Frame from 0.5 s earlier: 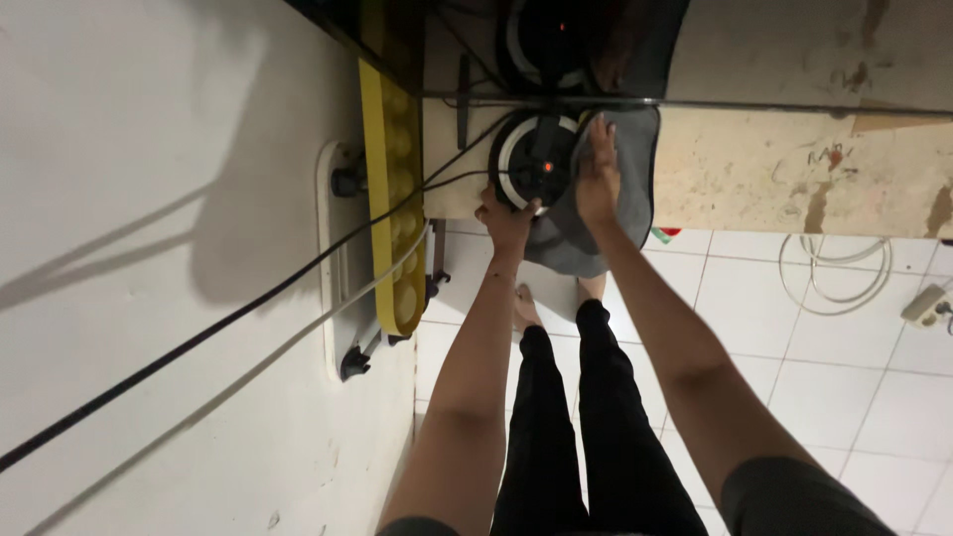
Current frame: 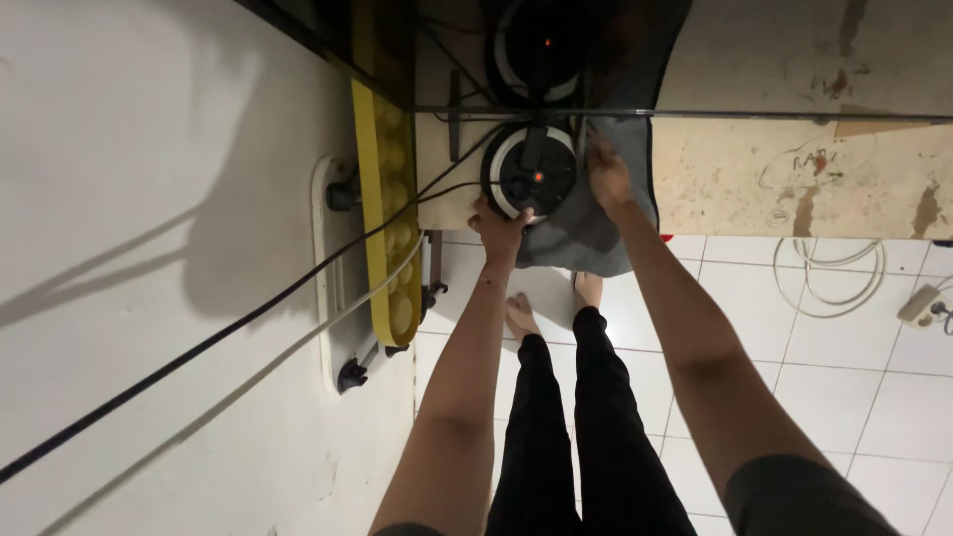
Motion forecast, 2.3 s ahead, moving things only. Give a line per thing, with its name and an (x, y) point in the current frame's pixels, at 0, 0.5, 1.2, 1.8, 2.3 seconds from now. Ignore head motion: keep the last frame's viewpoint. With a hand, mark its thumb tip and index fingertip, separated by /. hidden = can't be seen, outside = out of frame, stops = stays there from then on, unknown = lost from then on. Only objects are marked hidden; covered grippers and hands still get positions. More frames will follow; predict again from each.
grey cleaning cloth: (599, 208) (594, 215) (588, 224) (577, 237) (632, 370)
left hand: (532, 215)/(483, 196) (528, 217)/(480, 197) (525, 213)/(477, 196) (516, 210)/(466, 193) (562, 348)/(571, 300)
right hand: (593, 158)/(591, 132) (591, 169)/(590, 148) (569, 222)/(592, 191) (555, 248)/(569, 214) (660, 418)/(647, 397)

